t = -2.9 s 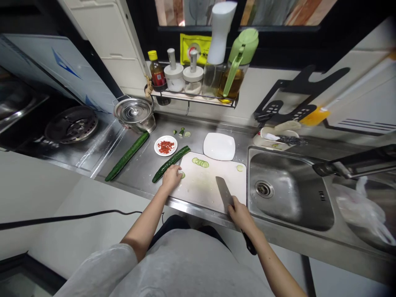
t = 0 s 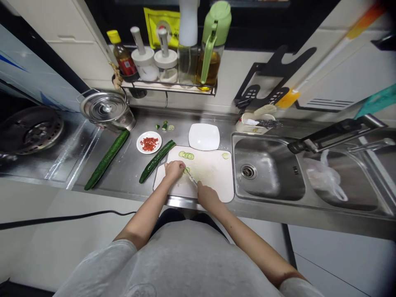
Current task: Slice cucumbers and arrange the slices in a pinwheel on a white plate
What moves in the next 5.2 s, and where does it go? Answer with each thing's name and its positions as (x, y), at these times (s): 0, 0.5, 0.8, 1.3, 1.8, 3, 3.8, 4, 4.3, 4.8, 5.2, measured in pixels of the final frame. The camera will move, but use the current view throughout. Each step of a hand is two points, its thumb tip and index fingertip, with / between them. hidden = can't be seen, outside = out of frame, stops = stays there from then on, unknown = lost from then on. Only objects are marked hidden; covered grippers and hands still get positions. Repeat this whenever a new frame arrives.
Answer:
kitchen knife with black handle: (197, 186) (197, 186) (197, 186) (202, 191) (203, 193) (206, 192) (216, 182) (215, 182) (214, 181) (205, 186) (202, 188)
round cucumber slice: (187, 171) (187, 171) (187, 171) (187, 171) (177, 171) (167, 166) (170, 171) (170, 171) hidden hidden hidden
round cucumber slice: (191, 157) (191, 157) (191, 157) (191, 157) (191, 157) (191, 157) (192, 157) (193, 157) (190, 168) (187, 171) (187, 172)
left hand: (183, 167)/(185, 167) (182, 167)/(185, 168) (182, 168)/(185, 168) (184, 169)/(184, 168) (175, 170)/(174, 169) (170, 167)/(169, 163) (191, 156)/(193, 155) (190, 157)/(193, 157) (187, 165)/(188, 164) (181, 169)/(184, 167) (182, 169)/(184, 167)
right hand: (202, 192)/(199, 188) (203, 192)/(198, 187) (204, 194)/(199, 188) (209, 200)/(204, 194) (209, 201)/(206, 194) (211, 199)/(207, 195) (218, 184)/(218, 183) (217, 184)/(217, 183) (217, 184)/(216, 182) (209, 190)/(208, 188) (205, 191)/(203, 188)

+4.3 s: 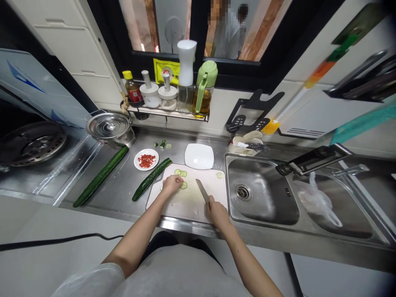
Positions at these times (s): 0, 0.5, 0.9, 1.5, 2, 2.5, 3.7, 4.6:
kitchen knife with black handle: (207, 200) (198, 206) (195, 207) (194, 206) (193, 205) (193, 206) (201, 213) (208, 210)
round cucumber slice: (184, 186) (180, 189) (180, 190) (180, 190) (180, 190) (180, 190) (182, 189) (164, 187)
left hand: (181, 183)/(182, 182) (175, 187)/(178, 185) (176, 187)/(178, 185) (176, 186)/(179, 186) (176, 186)/(180, 186) (177, 186)/(179, 186) (179, 189)/(180, 187) (161, 186)/(160, 184)
right hand: (210, 204)/(209, 202) (202, 210)/(201, 207) (198, 211)/(196, 207) (198, 210)/(196, 207) (199, 210)/(195, 206) (199, 211)/(194, 206) (205, 218)/(203, 213) (210, 214)/(209, 210)

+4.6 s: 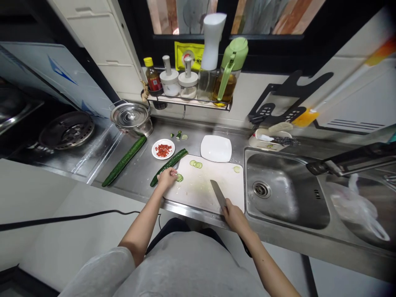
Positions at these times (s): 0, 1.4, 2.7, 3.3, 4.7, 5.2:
kitchen knife with black handle: (223, 204) (226, 202) (216, 199) (211, 197) (211, 200) (221, 209)
round cucumber slice: (199, 165) (200, 165) (200, 180) stops
left hand: (177, 176)/(176, 174) (199, 166)/(200, 163) (195, 177)/(197, 177) stops
right hand: (225, 207)/(224, 204) (228, 204)/(227, 200) (220, 205)/(217, 200) (217, 205)/(213, 198) (218, 211)/(213, 202) (224, 213)/(222, 209)

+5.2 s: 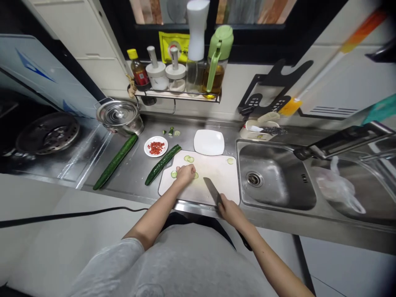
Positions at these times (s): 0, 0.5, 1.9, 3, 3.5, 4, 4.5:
kitchen knife with black handle: (218, 200) (219, 199) (222, 194) (207, 191) (206, 190) (206, 192) (212, 199)
round cucumber slice: (196, 176) (174, 174) hidden (173, 174) stops
round cucumber slice: (191, 159) (191, 159) (193, 159) (195, 175) stops
left hand: (192, 173)/(193, 173) (172, 172)/(171, 171) (192, 160)/(192, 159) (191, 171)/(193, 171) (190, 172)/(194, 171) (191, 174)/(194, 171) (194, 174)/(194, 172)
right hand: (221, 203)/(219, 200) (221, 201)/(219, 198) (225, 197)/(223, 193) (212, 197)/(209, 191) (211, 198)/(207, 191) (213, 201)/(208, 193) (218, 207)/(214, 201)

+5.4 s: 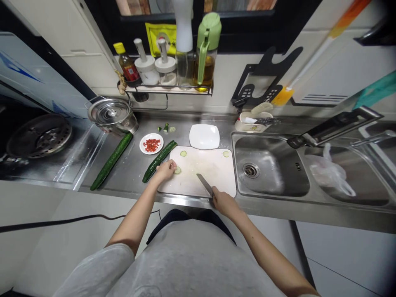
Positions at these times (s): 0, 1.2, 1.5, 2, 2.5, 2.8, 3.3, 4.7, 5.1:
kitchen knife with black handle: (212, 192) (215, 190) (216, 191) (217, 190) (209, 188) (206, 188) (206, 186) (204, 187) (207, 191)
round cucumber slice: (183, 153) (184, 153) (184, 153) (189, 161) (193, 171) stops
left hand: (175, 167)/(175, 168) (182, 154)/(183, 150) (182, 152)/(186, 151) (187, 160)/(187, 157) (188, 166)/(191, 166) stops
right hand: (216, 197)/(213, 193) (217, 192)/(216, 189) (218, 192)/(217, 188) (220, 191)/(218, 188) (213, 192)/(210, 188) (211, 191)/(208, 188) (211, 191)/(207, 187) (210, 195)/(206, 189) (213, 200)/(209, 194)

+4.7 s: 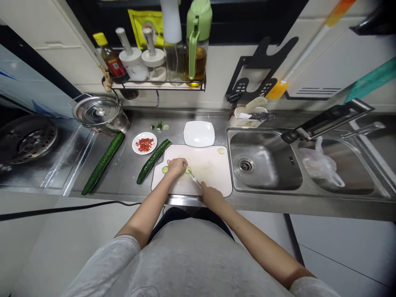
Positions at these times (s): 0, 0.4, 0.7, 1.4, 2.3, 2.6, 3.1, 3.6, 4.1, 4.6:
kitchen knife with black handle: (200, 186) (204, 189) (212, 191) (226, 174) (227, 172) (229, 175) stops
white squarish plate: (199, 134) (199, 134) (199, 134) (199, 134) (199, 134) (199, 134) (201, 134) (200, 136) (197, 163) (194, 172)
round cucumber slice: (188, 171) (188, 170) (188, 171) (171, 169) hidden hidden hidden hidden (166, 169) (166, 169)
left hand: (184, 167)/(187, 166) (184, 166)/(187, 166) (185, 169)/(187, 167) (169, 169)/(169, 167) (175, 159)/(175, 159) (183, 158)/(183, 157) (186, 140)/(185, 137) (184, 146)/(184, 141) (178, 171)/(177, 166) (178, 180)/(175, 175)
right hand: (206, 194)/(202, 188) (209, 199)/(206, 192) (215, 194)/(214, 191) (226, 169)/(231, 167) (227, 158)/(230, 156) (219, 140)/(221, 137) (216, 137)/(215, 136) (218, 138)/(217, 137) (215, 164)/(215, 164) (213, 175)/(213, 174)

